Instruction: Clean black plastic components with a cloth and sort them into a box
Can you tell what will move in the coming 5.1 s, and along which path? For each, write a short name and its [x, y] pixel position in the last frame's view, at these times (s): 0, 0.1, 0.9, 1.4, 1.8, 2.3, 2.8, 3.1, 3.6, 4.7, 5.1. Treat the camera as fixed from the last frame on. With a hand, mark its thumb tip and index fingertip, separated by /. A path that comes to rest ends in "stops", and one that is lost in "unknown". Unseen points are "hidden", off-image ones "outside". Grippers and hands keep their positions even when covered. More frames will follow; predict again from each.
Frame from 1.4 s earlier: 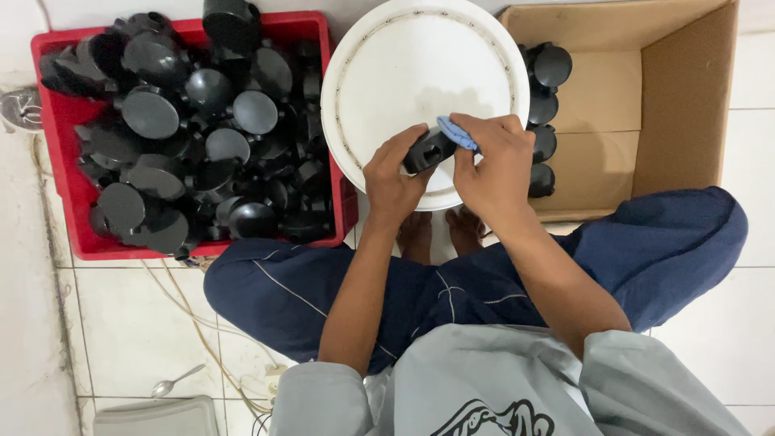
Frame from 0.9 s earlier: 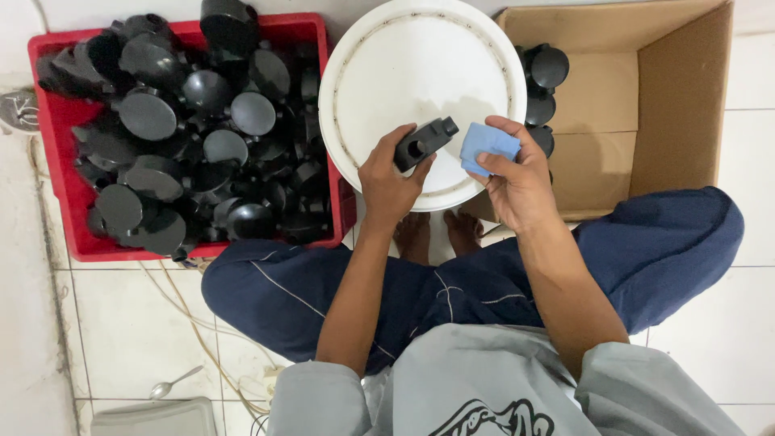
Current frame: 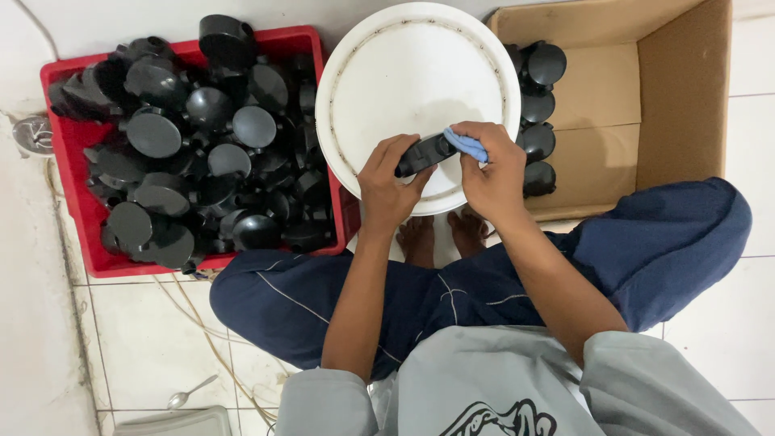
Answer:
black round plastic component: [425, 154] [424, 153] [429, 151] [425, 149] [420, 148] [414, 149] [420, 158] [418, 159] [437, 172] [420, 152] [419, 156]
blue cloth: [466, 145] [468, 146] [466, 145] [467, 139] [467, 141] [479, 147] [481, 159] [479, 159] [491, 159] [479, 128] [451, 158]
left hand: [434, 161]/[418, 136] [434, 161]/[417, 136] [439, 161]/[419, 136] [436, 162]/[411, 136] [432, 162]/[400, 136] [428, 163]/[398, 137] [427, 174]/[404, 139] [425, 171]/[404, 137] [437, 178]/[429, 154] [429, 164]/[408, 138] [426, 162]/[414, 138]
right hand: [467, 143]/[454, 129] [468, 146]/[457, 131] [471, 151]/[459, 129] [473, 147]/[460, 125] [457, 152]/[453, 125] [469, 151]/[464, 131] [465, 155]/[465, 144] [468, 165]/[462, 151] [477, 154]/[484, 164] [486, 125]/[474, 117] [450, 157]/[435, 147]

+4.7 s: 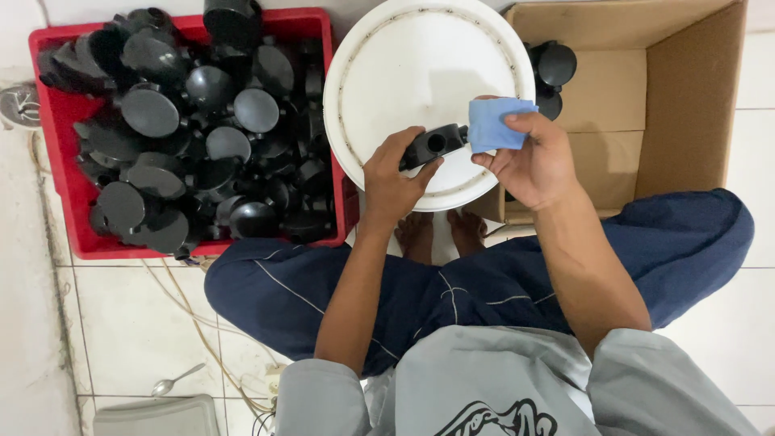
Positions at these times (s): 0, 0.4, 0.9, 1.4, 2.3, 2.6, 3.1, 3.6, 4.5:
black round plastic component: [432, 145] [432, 149] [429, 109] [431, 115] [437, 110] [434, 105] [430, 114] stops
blue cloth: [498, 124] [467, 153] [465, 120] [479, 131] [492, 116] [505, 105] [483, 120] [475, 140] [470, 133]
left hand: [440, 159]/[421, 130] [438, 156]/[428, 130] [427, 114]/[427, 86] [429, 118]/[444, 107] [424, 125]/[428, 89] [436, 117]/[420, 83] [439, 122]/[427, 90] [437, 124]/[442, 99] [431, 120]/[435, 94]
right hand: [505, 120]/[493, 111] [465, 152]/[451, 141] [473, 129]/[454, 104] [469, 121]/[469, 127] [484, 124]/[470, 104] [497, 104]/[500, 101] [471, 123]/[472, 99] [470, 144]/[467, 137] [459, 139]/[453, 134]

